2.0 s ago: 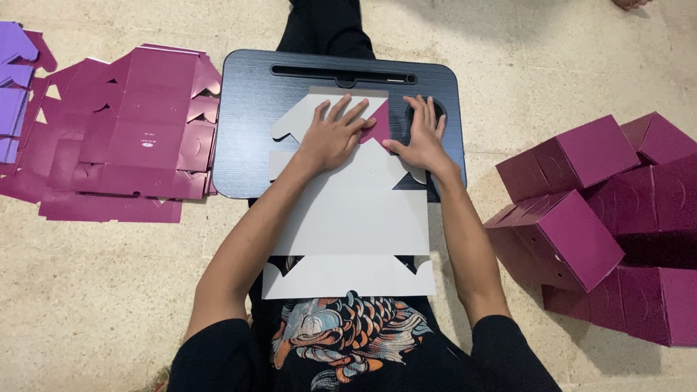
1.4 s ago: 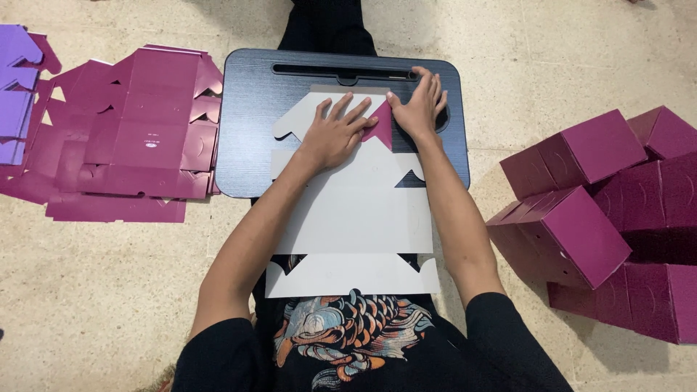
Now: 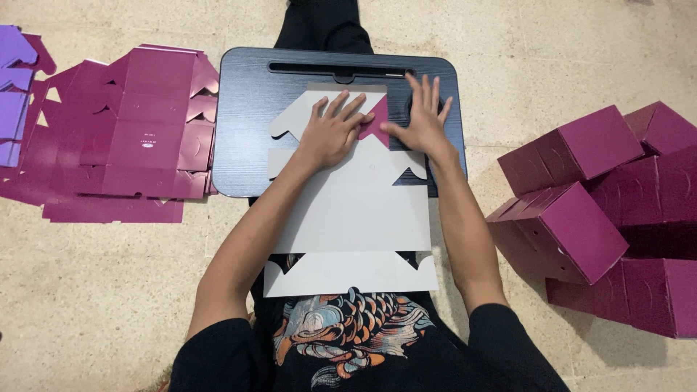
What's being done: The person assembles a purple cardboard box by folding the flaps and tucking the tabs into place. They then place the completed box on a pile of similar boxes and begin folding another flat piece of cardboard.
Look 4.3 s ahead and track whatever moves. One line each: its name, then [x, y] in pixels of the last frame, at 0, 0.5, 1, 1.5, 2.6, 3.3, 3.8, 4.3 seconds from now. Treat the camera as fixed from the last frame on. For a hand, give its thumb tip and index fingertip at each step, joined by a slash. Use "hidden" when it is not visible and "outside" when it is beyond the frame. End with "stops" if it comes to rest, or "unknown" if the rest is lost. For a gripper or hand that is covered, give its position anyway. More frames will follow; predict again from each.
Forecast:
right hand: [377, 124]/[408, 75] [384, 107]/[418, 62] [387, 93]/[421, 58] [383, 126]/[409, 83] [385, 103]/[412, 68] [379, 129]/[417, 82] [384, 93]/[429, 61] [385, 89]/[432, 60]

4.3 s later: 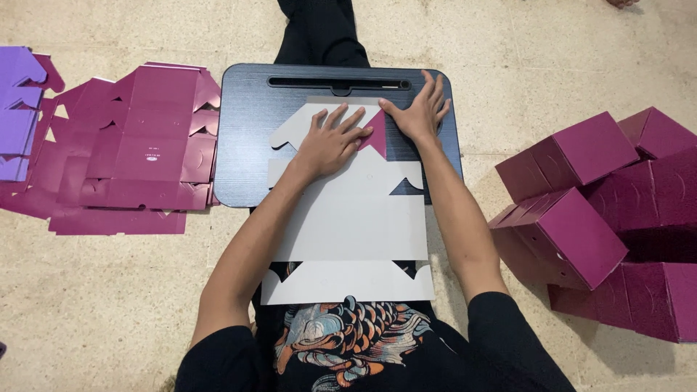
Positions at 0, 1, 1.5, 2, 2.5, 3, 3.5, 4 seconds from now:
right hand: [379, 101]/[424, 72] [380, 151]/[403, 104] [378, 133]/[412, 97] [381, 109]/[417, 80] [376, 151]/[401, 102] [381, 110]/[413, 80] [379, 140]/[409, 96] [375, 166]/[388, 141]

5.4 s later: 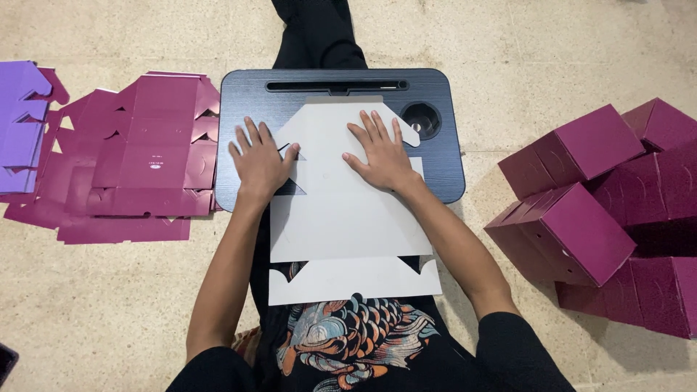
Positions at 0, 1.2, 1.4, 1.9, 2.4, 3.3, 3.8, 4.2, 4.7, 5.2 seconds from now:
left hand: [298, 144]/[264, 126] [311, 132]/[314, 114] [313, 133]/[315, 115] [319, 156]/[315, 119] [314, 130]/[316, 118] [316, 132]/[316, 117] [317, 164]/[317, 125] [316, 128]/[317, 117] [312, 126]/[314, 109] [313, 139]/[313, 108]
right hand: [342, 155]/[348, 127] [342, 157]/[328, 137] stops

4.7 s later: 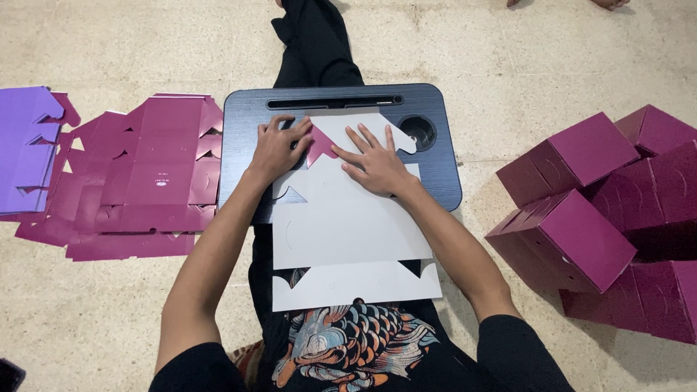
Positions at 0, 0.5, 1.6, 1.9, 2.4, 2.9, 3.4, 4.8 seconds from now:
left hand: [311, 141]/[313, 125] [313, 154]/[312, 124] [314, 158]/[315, 123] [317, 165]/[315, 126] [317, 156]/[313, 127] [314, 138]/[314, 128] [320, 169]/[316, 133] [317, 165]/[317, 127]

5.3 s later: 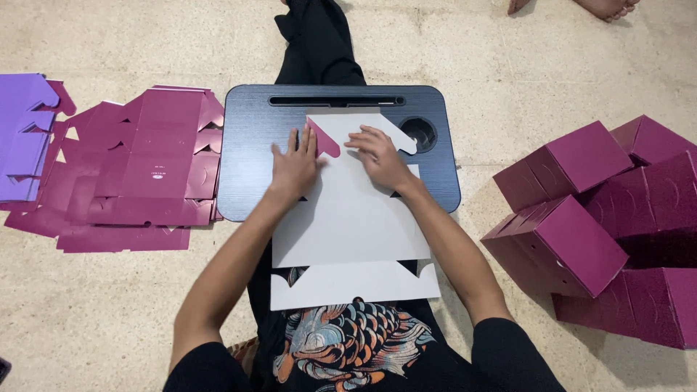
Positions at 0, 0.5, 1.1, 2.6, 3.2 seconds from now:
flat purple-and-white cardboard box blank: [350, 208] [348, 204] [353, 183] [344, 187] [342, 188]
left hand: [325, 161]/[313, 134] [298, 147]/[290, 119] [288, 129]/[294, 124] [351, 189]/[358, 170] [354, 196]/[362, 169]
right hand: [361, 154]/[346, 145] [367, 142]/[386, 115] [403, 110]/[399, 109] [367, 173]/[366, 169] [333, 124]/[366, 84]

